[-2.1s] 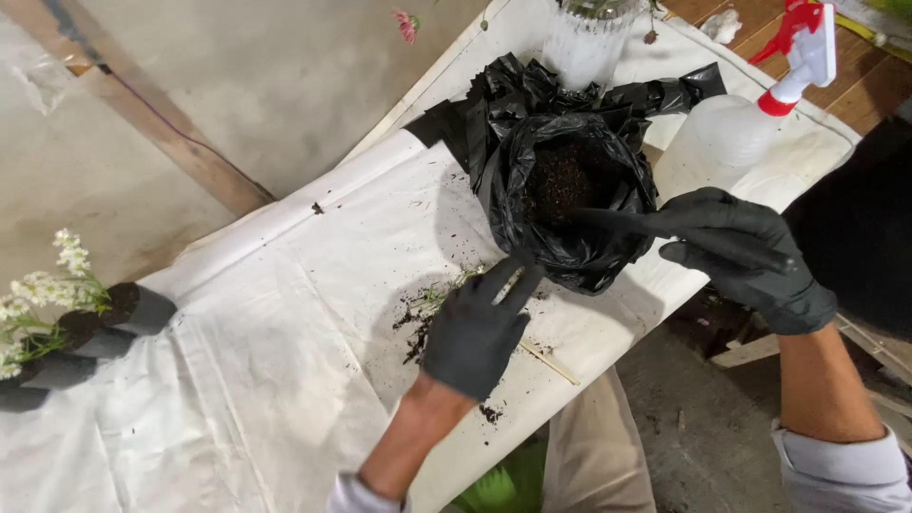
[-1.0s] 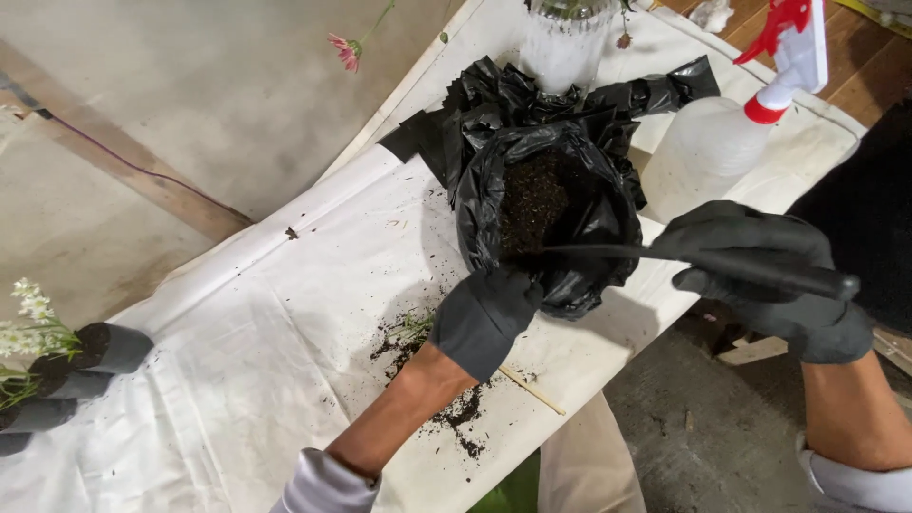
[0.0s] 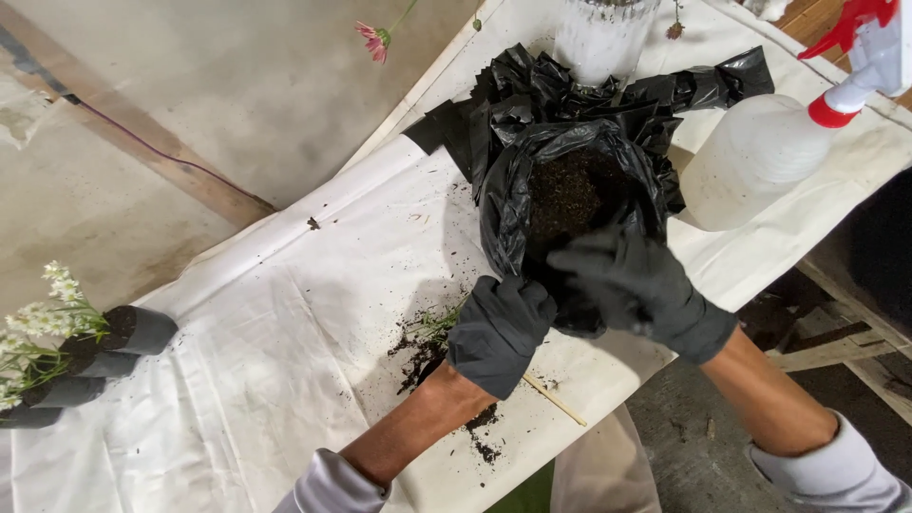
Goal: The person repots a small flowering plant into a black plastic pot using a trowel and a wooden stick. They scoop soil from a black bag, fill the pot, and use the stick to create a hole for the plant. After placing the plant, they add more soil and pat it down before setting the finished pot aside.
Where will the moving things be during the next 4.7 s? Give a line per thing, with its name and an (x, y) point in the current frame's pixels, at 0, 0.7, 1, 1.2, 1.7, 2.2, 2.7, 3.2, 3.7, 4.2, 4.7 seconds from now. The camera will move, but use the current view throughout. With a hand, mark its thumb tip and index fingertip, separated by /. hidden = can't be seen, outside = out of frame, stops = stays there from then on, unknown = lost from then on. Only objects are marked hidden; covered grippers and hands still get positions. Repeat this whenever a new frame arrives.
black garden trowel: (584, 282) (590, 272) (559, 288) (572, 262) (716, 236) (671, 258) (584, 368) (519, 402) (485, 416) (542, 404) (523, 392)
left hand: (563, 317)/(539, 288) (517, 277)/(491, 260) (467, 272)/(490, 273) (466, 278)/(498, 270) (437, 357)/(432, 304) (381, 419)/(369, 384) (392, 428)/(369, 390) (384, 426)/(368, 387) (384, 424)/(375, 389) (381, 426)/(378, 388) (386, 427)/(382, 394)
right hand: (643, 328)/(559, 254) (607, 309)/(582, 275) (549, 312)/(535, 278) (586, 281)/(570, 224) (718, 221)/(736, 210) (673, 241)/(683, 241) (610, 363)/(612, 339) (536, 410)/(550, 387) (507, 417)/(508, 394) (562, 402)/(561, 384) (545, 398)/(548, 373)

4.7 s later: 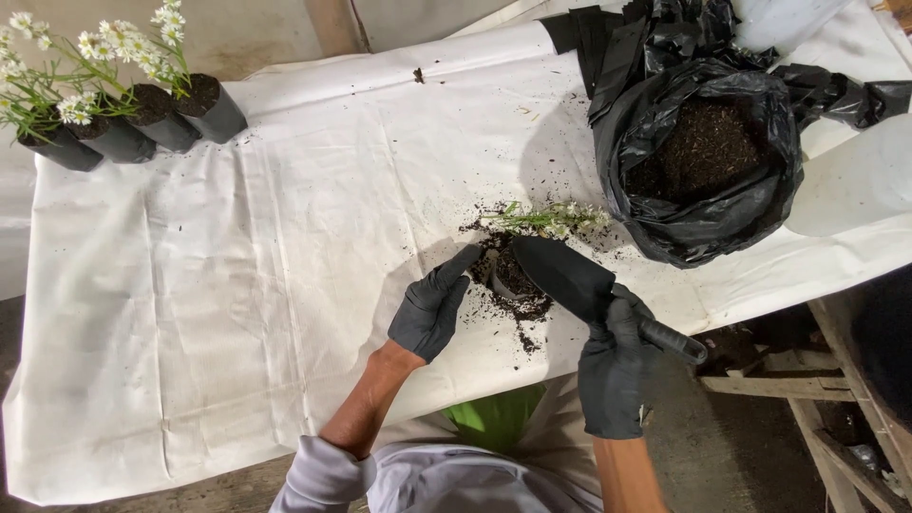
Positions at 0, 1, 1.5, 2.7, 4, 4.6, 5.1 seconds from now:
black garden trowel: (604, 299) (831, 122) (700, 118) stops
thin wooden stick: (587, 295) (587, 295) (587, 295) (588, 297) (585, 219) (570, 228) (557, 234)
left hand: (464, 285)/(473, 253) (471, 285)/(483, 253) (533, 309)/(525, 238) (531, 323)/(539, 258) (523, 305)/(513, 229) (530, 298)/(515, 222) (515, 237)/(526, 238)
right hand: (622, 312)/(624, 294) (841, 93)/(870, 58) (704, 128)/(715, 121) (614, 338)/(589, 313) (584, 206)/(579, 207) (563, 222)/(566, 221) (539, 230)/(553, 223)

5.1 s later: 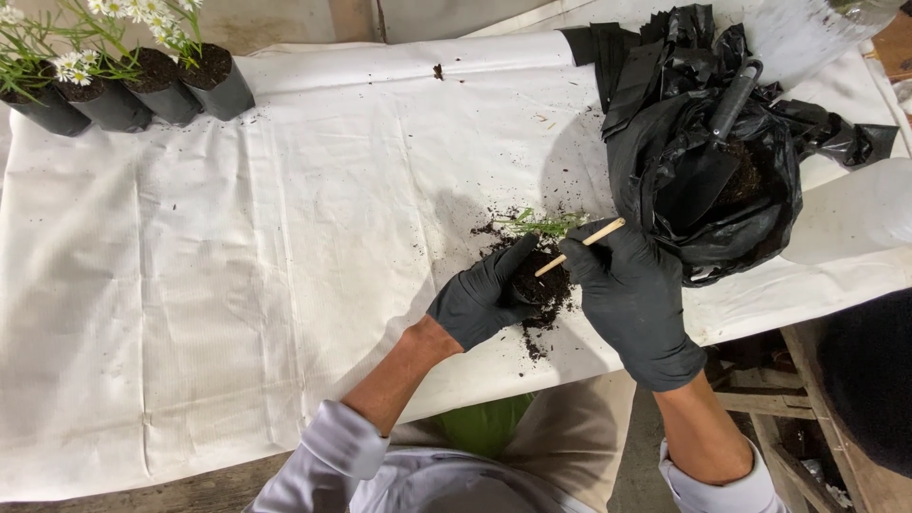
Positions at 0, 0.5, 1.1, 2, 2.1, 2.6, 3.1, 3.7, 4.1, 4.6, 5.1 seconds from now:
thin wooden stick: (580, 247) (573, 251) (570, 256) (565, 249) (569, 246) (574, 262) (590, 253) (582, 272) (570, 256) (597, 265) (591, 270)
left hand: (531, 245)/(540, 247) (541, 309)/(530, 232) (535, 307)/(527, 232) (540, 309)/(526, 230) (537, 306)/(523, 229) (541, 307)/(529, 228) (540, 310)/(526, 229) (544, 311)/(533, 232) (537, 313)/(529, 235) (543, 313)/(531, 234) (533, 316)/(529, 239)
right hand: (567, 241)/(581, 236) (552, 244)/(567, 242) (545, 254)/(564, 253) (532, 249)/(550, 244) (541, 239)/(556, 235) (556, 263)/(568, 244) (569, 249)/(580, 245) (557, 269)/(571, 266) (547, 253)/(557, 248) (573, 257)/(586, 253) (569, 264)/(576, 269)

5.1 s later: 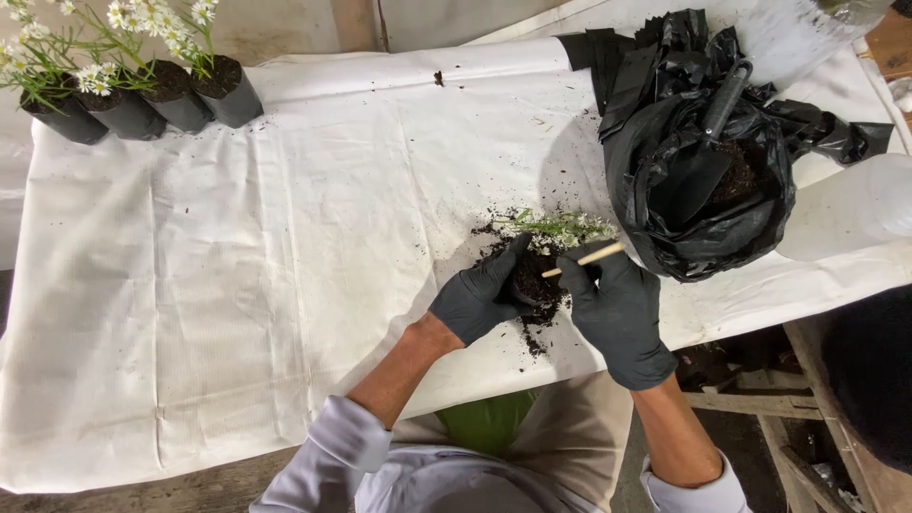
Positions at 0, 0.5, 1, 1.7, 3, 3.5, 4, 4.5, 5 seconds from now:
thin wooden stick: (584, 259) (568, 292) (573, 259) (574, 262) (576, 265) (575, 264) (603, 272) (640, 295) (646, 256)
left hand: (532, 310)/(527, 235) (543, 314)/(530, 232) (537, 319)/(522, 234) (539, 317)/(524, 233) (549, 325)/(517, 228) (551, 329)/(519, 227) (554, 329)/(517, 224) (498, 245)/(507, 220) (494, 223)/(494, 222)
right hand: (565, 257)/(572, 262) (543, 287)/(554, 286) (558, 258)/(566, 260) (553, 264)/(560, 262) (547, 270)/(564, 264) (554, 269)/(573, 263) (575, 272)/(591, 270) (634, 311)/(630, 293) (606, 291)/(607, 266)

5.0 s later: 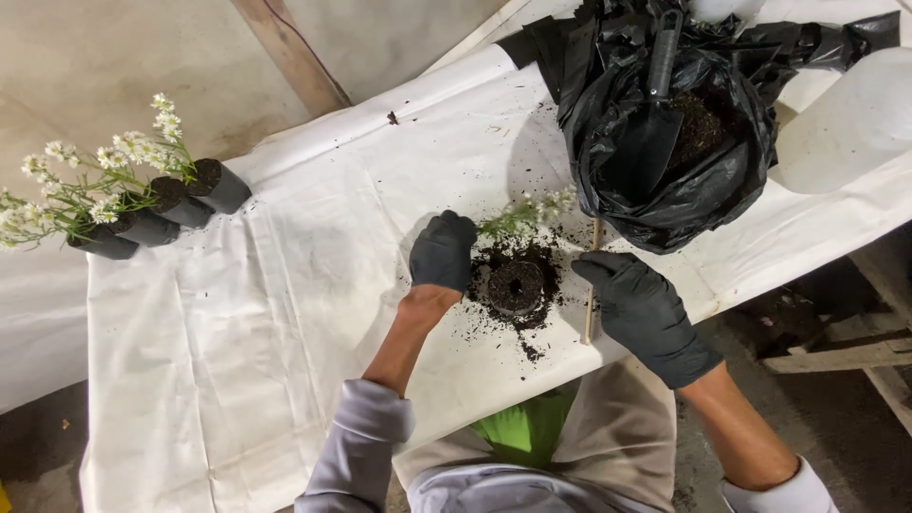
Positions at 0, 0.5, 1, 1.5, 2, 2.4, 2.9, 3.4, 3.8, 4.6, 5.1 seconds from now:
thin wooden stick: (593, 279) (593, 279) (593, 279) (593, 279) (593, 279) (593, 279) (593, 279) (598, 282) (676, 307) (633, 312) (649, 294)
white flower sprig: (523, 215) (529, 181) (536, 214) (518, 242) (521, 255) (519, 262) stops
left hand: (469, 238)/(468, 237) (495, 259)/(487, 255) (514, 283)/(513, 269) (510, 276)/(497, 248) (509, 276)/(501, 257) (508, 278)/(501, 257) (504, 280)/(499, 260) (508, 284)/(505, 263) (503, 297)/(497, 267) (504, 286)/(492, 269) (502, 292)/(497, 277)
right hand: (581, 281)/(573, 255) (528, 241)/(540, 223) (524, 255)/(542, 243) (519, 273)/(525, 254) (510, 278)/(525, 259) (512, 282)/(527, 270) (576, 287)/(568, 247) (602, 293)/(582, 273) (690, 310)/(695, 305) (630, 306)/(637, 302) (663, 287)/(669, 284)

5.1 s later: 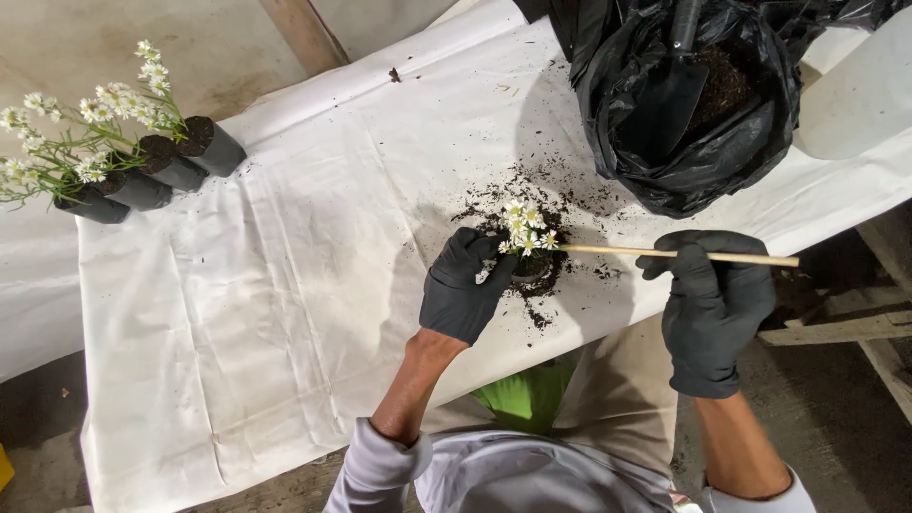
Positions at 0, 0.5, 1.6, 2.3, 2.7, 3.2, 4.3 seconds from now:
black garden trowel: (681, 57) (681, 57) (681, 57) (703, 53) (768, 91) (820, 117) (675, 225)
thin wooden stick: (674, 254) (662, 254) (599, 217) stops
left hand: (512, 257)/(508, 241) (513, 256)/(498, 254) (551, 271)/(485, 225) (549, 279)/(474, 229) (538, 279)/(477, 219) (539, 278)/(485, 221) (542, 279)/(497, 222)
right hand: (687, 248)/(692, 245) (677, 247)/(680, 246) (631, 256)/(605, 228) outside (770, 61)/(823, 60) (816, 108)/(842, 105) (689, 223)/(699, 214)

